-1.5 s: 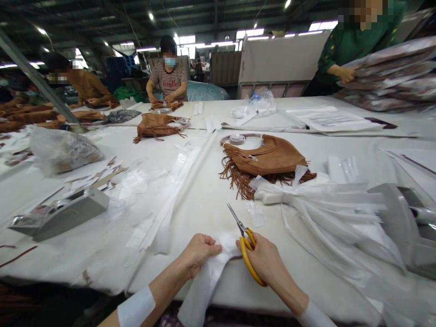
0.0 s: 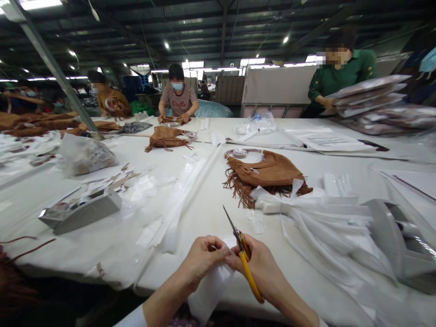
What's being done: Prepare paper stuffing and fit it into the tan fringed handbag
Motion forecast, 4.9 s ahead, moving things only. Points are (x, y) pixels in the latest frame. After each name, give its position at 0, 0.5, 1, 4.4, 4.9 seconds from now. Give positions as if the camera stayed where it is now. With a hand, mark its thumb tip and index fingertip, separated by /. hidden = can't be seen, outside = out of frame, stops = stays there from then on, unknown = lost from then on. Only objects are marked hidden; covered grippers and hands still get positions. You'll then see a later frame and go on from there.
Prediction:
yellow-handled scissors: (243, 254) (258, 274) (275, 268) hidden hidden
folded white paper strip: (215, 280) (215, 303) (223, 286) (216, 253) (215, 254)
left hand: (234, 248)/(227, 253) (232, 298)/(244, 305) (225, 310)/(224, 301) (218, 253)/(216, 258) (219, 256)/(219, 261)
right hand: (226, 255)/(234, 251) (234, 268)/(246, 265) (254, 269)/(264, 268) unknown

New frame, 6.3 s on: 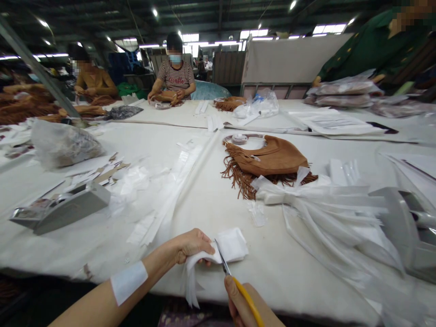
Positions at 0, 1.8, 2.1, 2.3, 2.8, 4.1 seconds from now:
yellow-handled scissors: hidden hidden hidden hidden (254, 273) (272, 263)
folded white paper strip: (208, 253) (206, 255) (202, 256) (202, 257) (188, 266) (223, 296)
left hand: (212, 254)/(212, 258) (214, 252)/(210, 255) (211, 253)/(211, 256) (213, 253)/(211, 256) (209, 247)/(206, 249) (229, 297)/(216, 292)

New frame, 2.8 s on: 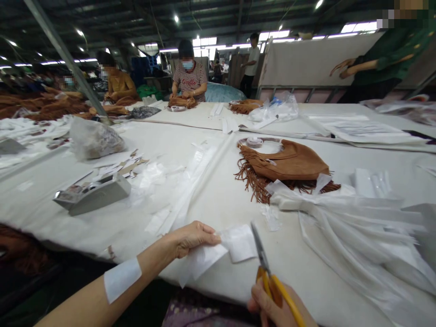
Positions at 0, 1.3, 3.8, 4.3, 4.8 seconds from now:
yellow-handled scissors: (268, 275) (286, 269) hidden hidden hidden
folded white paper strip: (203, 259) (234, 294) (231, 288) stops
left hand: (225, 243)/(220, 246) (241, 295)/(227, 289) (232, 286)/(223, 284) stops
right hand: (251, 280)/(254, 298) (264, 278)/(275, 271) unknown

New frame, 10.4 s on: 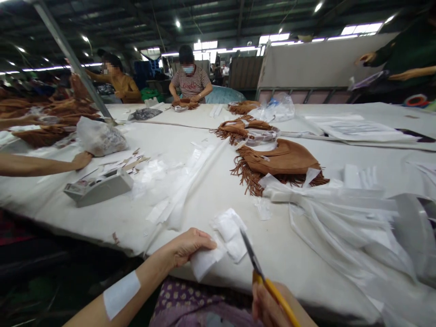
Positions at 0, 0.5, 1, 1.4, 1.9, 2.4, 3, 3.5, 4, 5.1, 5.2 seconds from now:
yellow-handled scissors: (264, 280) (290, 269) (293, 267) (291, 260) (303, 264) (318, 272) (323, 270) (342, 277) (347, 279) (352, 287) (353, 288)
folded white paper strip: (206, 260) (243, 275) (245, 265) (242, 262) (251, 256) (265, 258) (273, 253) (291, 255) (295, 250) (291, 240) (284, 237)
left hand: (220, 248)/(211, 251) (248, 279)/(248, 284) (237, 267)/(229, 284) (239, 260)/(235, 269) (249, 251)/(238, 257) (267, 254)/(252, 259) (272, 247)/(258, 252) (281, 246)/(276, 248) (294, 241)/(281, 243) (285, 221)/(283, 227) (283, 215)/(279, 220)
right hand: (247, 277)/(256, 295) (258, 272)/(271, 268) (262, 267)/(275, 267) (260, 258)/(271, 260) (273, 258)/(284, 261) (286, 262)/(296, 265) (291, 259)/(300, 264) (308, 261)/(319, 271) (312, 259)/(322, 270) unknown

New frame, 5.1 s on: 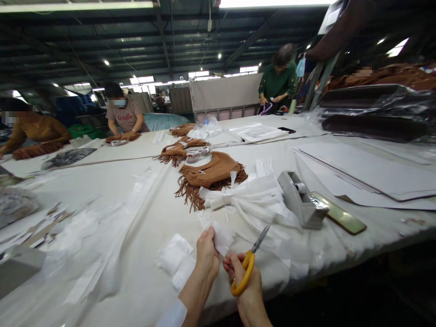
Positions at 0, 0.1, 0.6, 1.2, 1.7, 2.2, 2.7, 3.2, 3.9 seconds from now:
yellow-handled scissors: (258, 257) (259, 257) (251, 238) (261, 234) (250, 242) (245, 241) (246, 240) (242, 242) (247, 268)
folded white paper strip: (221, 238) (216, 238) (216, 237) (209, 236) (223, 240) (223, 238) (223, 236) (220, 236) (209, 251)
left hand: (214, 223)/(215, 229) (212, 219)/(211, 223) (219, 223)/(219, 227) (208, 221)/(208, 229) (226, 230)/(225, 233) (222, 229)/(222, 232) (219, 223)/(228, 234) (227, 232)/(226, 235) (214, 235)/(214, 243)

